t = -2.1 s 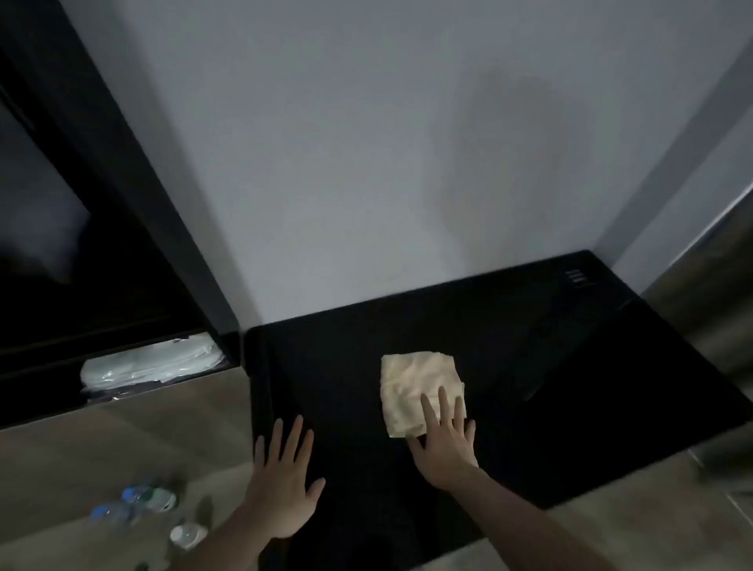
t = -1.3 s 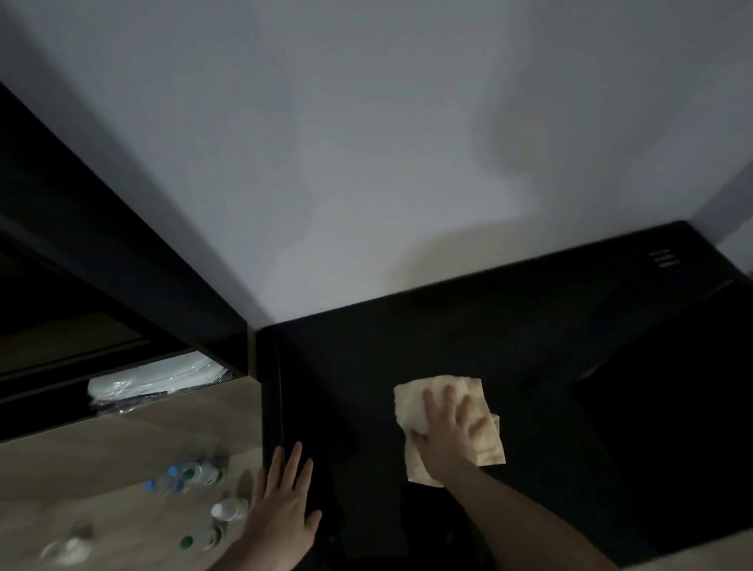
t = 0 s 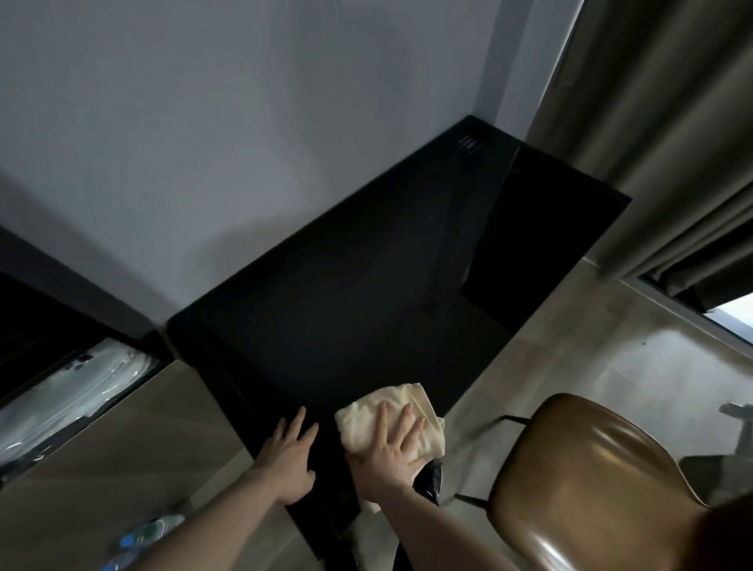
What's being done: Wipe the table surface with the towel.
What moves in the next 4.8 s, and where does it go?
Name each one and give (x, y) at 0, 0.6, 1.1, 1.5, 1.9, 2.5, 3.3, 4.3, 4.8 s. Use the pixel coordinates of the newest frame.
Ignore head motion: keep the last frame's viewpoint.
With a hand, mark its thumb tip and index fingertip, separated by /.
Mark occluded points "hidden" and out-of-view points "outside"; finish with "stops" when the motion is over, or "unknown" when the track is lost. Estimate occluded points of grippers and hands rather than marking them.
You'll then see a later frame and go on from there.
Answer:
beige towel: (391, 431) (474, 335) (466, 354) (481, 335) (526, 280) (542, 259) (585, 210) (603, 188) (591, 194)
left hand: (314, 466)/(314, 416) (371, 408)/(368, 350) (369, 407)/(369, 351) (393, 373)/(388, 326) (445, 329)/(426, 290) (462, 317)/(442, 282) (482, 258)/(443, 257) (511, 250)/(467, 255) (507, 269)/(462, 253)
right hand: (348, 448)/(388, 402) (433, 348)/(463, 317) (427, 370)/(459, 337) (446, 348)/(476, 317) (491, 297)/(519, 267) (510, 272)/(534, 248) (552, 223)/(573, 202) (576, 210)/(583, 186) (559, 210)/(573, 189)

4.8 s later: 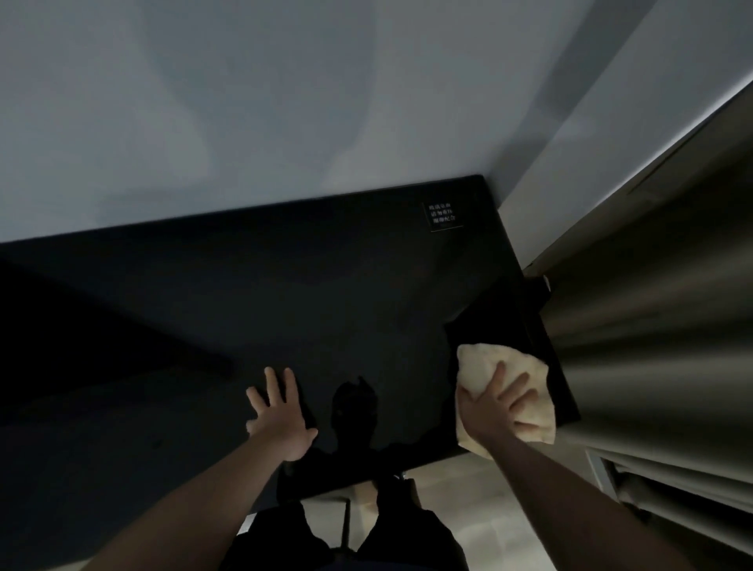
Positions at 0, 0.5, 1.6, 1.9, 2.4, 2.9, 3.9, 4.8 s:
beige towel: (504, 394) (398, 435) (399, 401) (269, 457) (221, 467) (194, 470) outside (87, 495)
left hand: (318, 425)/(283, 369) (232, 459)/(257, 389) (166, 454)/(205, 397) (52, 483)/(105, 418) outside/(47, 435) outside/(34, 438) outside outside
right hand: (456, 384)/(500, 365) (349, 429)/(403, 402) (350, 387)/(403, 370) (216, 442)/(280, 424) (176, 447)/(239, 427) (147, 444)/(214, 433) outside (44, 462)/(120, 455)

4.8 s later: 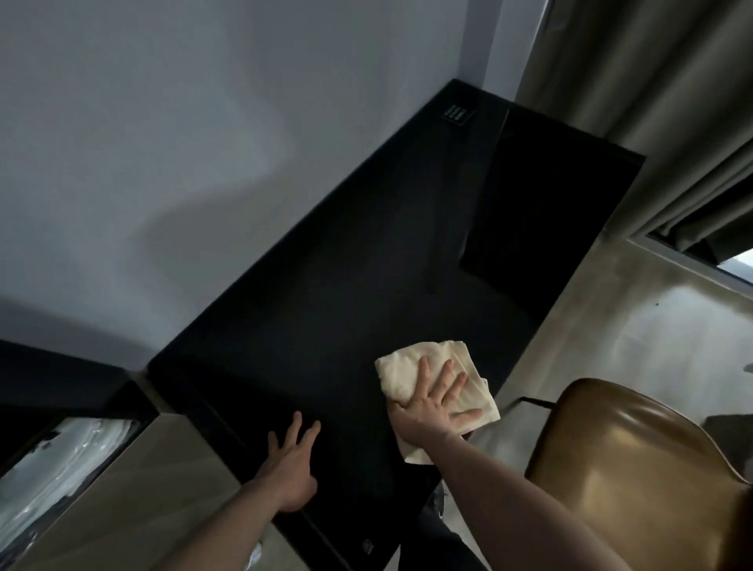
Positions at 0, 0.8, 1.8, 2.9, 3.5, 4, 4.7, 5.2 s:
beige towel: (434, 392) (446, 390) (511, 272) (562, 161) (568, 123) (540, 183) (524, 200) (510, 216)
left hand: (303, 480)/(315, 418) (311, 474)/(318, 427) (425, 391)/(395, 350) (508, 250)/(456, 231) (507, 253)/(455, 224) (483, 275)/(445, 246) (467, 325)/(430, 278) (447, 340)/(413, 303)
right hand: (388, 396)/(426, 360) (397, 405)/(435, 364) (489, 298)/(499, 259) (528, 174)/(544, 150) (535, 138)/(553, 112) (515, 201)/(526, 175) (494, 223)/(508, 190) (477, 240)/(497, 204)

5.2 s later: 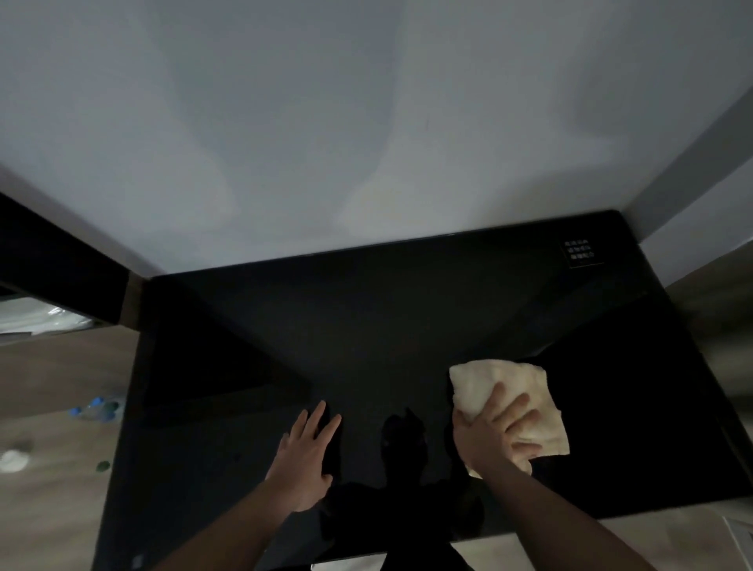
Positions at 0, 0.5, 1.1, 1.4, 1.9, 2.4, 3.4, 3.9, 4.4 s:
beige towel: (507, 413) (374, 449) (376, 438) (346, 445) (156, 474) (136, 482) (163, 432) (162, 438) (331, 412)
left hand: (331, 474)/(337, 411) (214, 479)/(219, 415) (214, 480)/(221, 416) (187, 469)/(204, 415) (69, 478)/(97, 427) (114, 524)/(154, 472) (176, 454)/(173, 402) (180, 463)/(174, 410) (354, 440)/(336, 389)
right hand: (454, 405)/(508, 388) (329, 447)/(380, 424) (332, 438)/(380, 411) (302, 434)/(352, 418) (107, 480)/(163, 446) (159, 517)/(206, 485) (246, 526)/(279, 475) (302, 493)/(330, 446) (437, 470)/(463, 431)

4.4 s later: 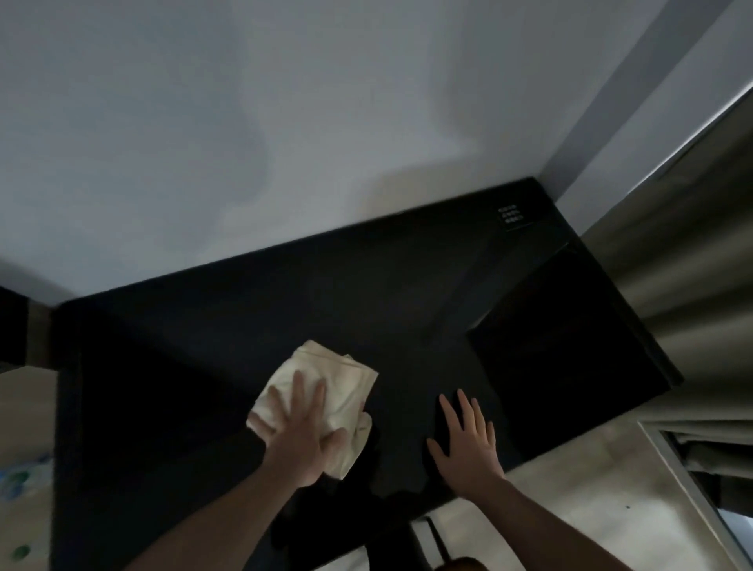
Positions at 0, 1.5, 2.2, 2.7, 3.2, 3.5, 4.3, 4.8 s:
beige towel: (316, 404) (465, 333) (579, 282) (605, 326) (587, 260) (585, 252) (507, 318) (522, 304)
left hand: (346, 426)/(316, 380) (403, 402)/(370, 350) (464, 381)/(427, 324) (464, 383)/(428, 322) (470, 380)/(432, 314) (469, 381)/(432, 314) (401, 428)/(372, 359) (379, 437)/(358, 364)
right hand: (431, 434)/(446, 392) (431, 353)/(447, 311) (534, 288)/(561, 262) (555, 328)/(587, 304) (554, 274)/(571, 244) (551, 263)/(568, 232) (461, 321)/(488, 299) (484, 302)/(504, 281)

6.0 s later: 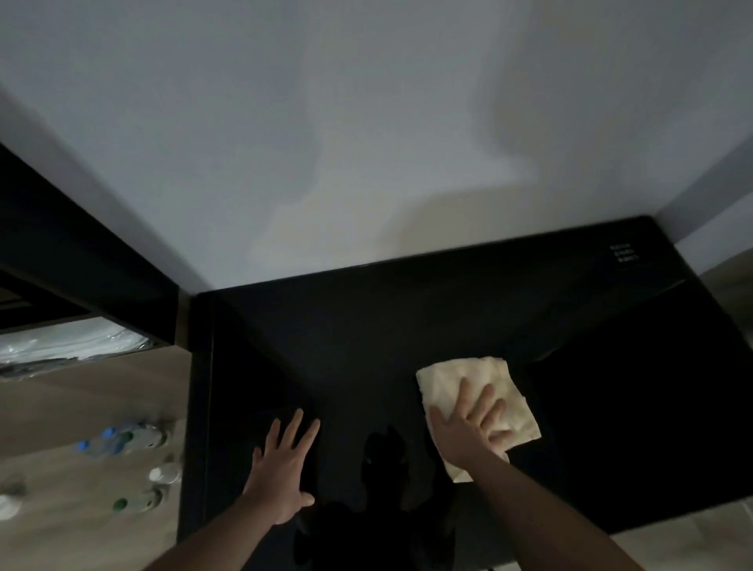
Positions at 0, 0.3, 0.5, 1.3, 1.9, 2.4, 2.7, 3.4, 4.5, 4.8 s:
beige towel: (475, 411) (476, 400) (476, 402) (233, 445) (212, 456) (221, 445) (219, 434) (284, 399) (378, 378) (416, 374)
left hand: (314, 497)/(315, 416) (313, 495)/(318, 412) (315, 495)/(319, 412) (116, 475)/(154, 431) (218, 497)/(229, 423) (238, 471)/(236, 407) (236, 453)/(235, 397) (303, 409)/(296, 367) (398, 406)/(393, 358) (439, 400)/(439, 359)
right hand: (432, 403)/(469, 382) (433, 395)/(470, 373) (432, 395)/(469, 374) (186, 449)/(232, 415) (295, 508)/(334, 467) (346, 499)/(386, 455) (345, 496)/(384, 455) (427, 460)/(445, 417) (512, 436)/(522, 394) (554, 412)/(563, 372)

